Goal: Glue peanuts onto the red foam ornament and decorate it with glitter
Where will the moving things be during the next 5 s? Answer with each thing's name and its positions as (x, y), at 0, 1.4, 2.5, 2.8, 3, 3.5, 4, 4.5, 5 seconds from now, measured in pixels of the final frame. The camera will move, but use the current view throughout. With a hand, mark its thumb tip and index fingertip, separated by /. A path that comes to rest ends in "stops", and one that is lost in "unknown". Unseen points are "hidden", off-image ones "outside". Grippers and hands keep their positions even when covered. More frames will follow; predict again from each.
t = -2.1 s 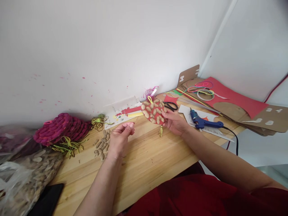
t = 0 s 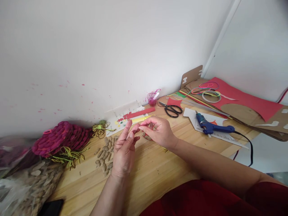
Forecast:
left hand: (133, 133)/(129, 122) (134, 133)/(131, 122) (129, 132)/(127, 122) (124, 130)/(119, 123) (125, 131)/(118, 123) (129, 132)/(127, 126) (124, 129)/(125, 130) (130, 131)/(126, 124) (135, 132)/(131, 128)
right hand: (140, 126)/(141, 126) (141, 127)/(143, 127) (141, 126)/(142, 126) (136, 145)/(140, 143) (139, 155)/(139, 154) (136, 145)/(140, 147) (136, 143)/(143, 146) (148, 123)/(144, 122) (146, 118)/(150, 123)

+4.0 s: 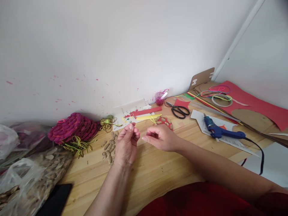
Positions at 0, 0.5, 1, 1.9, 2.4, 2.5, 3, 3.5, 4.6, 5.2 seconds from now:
red foam ornament with peanuts: (163, 126) (163, 126) (163, 126) (163, 126) (163, 126) (163, 126) (163, 126) (163, 126) (146, 121) (143, 120)
left hand: (133, 124)/(133, 125) (138, 127)/(134, 120) (143, 129)/(139, 124) (147, 130)/(145, 127) (148, 130)/(145, 125) (147, 130)/(144, 123) (143, 128)/(142, 125) (149, 133)/(142, 122) (153, 133)/(147, 127) (150, 132)/(144, 129)
right hand: (144, 139)/(149, 142) (156, 121)/(151, 120) (154, 116)/(157, 121) (150, 124)/(156, 129) (147, 128)/(154, 132) (146, 128)/(153, 133) (155, 115)/(157, 120) (161, 118)/(167, 117) (157, 114)/(158, 112) (156, 116)/(156, 117)

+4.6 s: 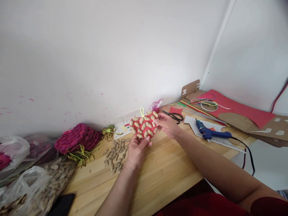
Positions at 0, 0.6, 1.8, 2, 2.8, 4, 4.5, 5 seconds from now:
red foam ornament with peanuts: (144, 126) (141, 125) (151, 114) (152, 113) (148, 117) (145, 121) stops
left hand: (151, 136)/(145, 132) (148, 135)/(143, 134) (125, 128)/(127, 128) (122, 124)/(125, 124) (153, 125)/(150, 126) (148, 126)/(148, 131) stops
right hand: (153, 120)/(154, 119) (152, 121)/(153, 122) (160, 112)/(161, 113) (162, 111)/(162, 112) (157, 114)/(158, 116) (153, 103)/(154, 104) (155, 100)/(155, 101) (156, 99)/(156, 100)

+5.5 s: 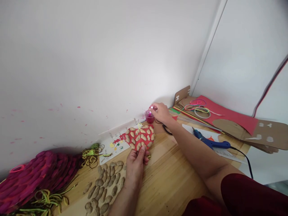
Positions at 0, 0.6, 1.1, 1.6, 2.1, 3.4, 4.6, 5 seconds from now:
white brush with magenta tip: (151, 110) (151, 110) (151, 110) (151, 110) (151, 106) (130, 124) (132, 121) (133, 119)
right hand: (150, 109)/(150, 110) (149, 109)/(149, 109) (149, 108)/(149, 109) (149, 108)/(148, 108) (152, 100)/(153, 103) (131, 122)/(131, 123) (133, 117)/(133, 119) (134, 117)/(134, 118)

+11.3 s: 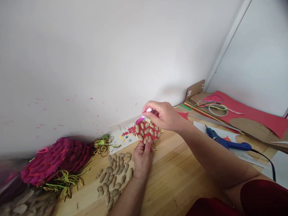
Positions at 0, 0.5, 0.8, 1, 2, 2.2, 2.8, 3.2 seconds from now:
left hand: (151, 138)/(151, 148) (151, 138)/(151, 148) (151, 138)/(151, 148) (152, 138)/(151, 147) (150, 137)/(149, 142) stops
right hand: (146, 113)/(146, 114) (146, 114)/(145, 116) (143, 117)/(143, 118) (143, 118)/(143, 119) (144, 116)/(143, 118) (143, 117)/(142, 119) (142, 119)/(142, 120) (143, 115)/(143, 116)

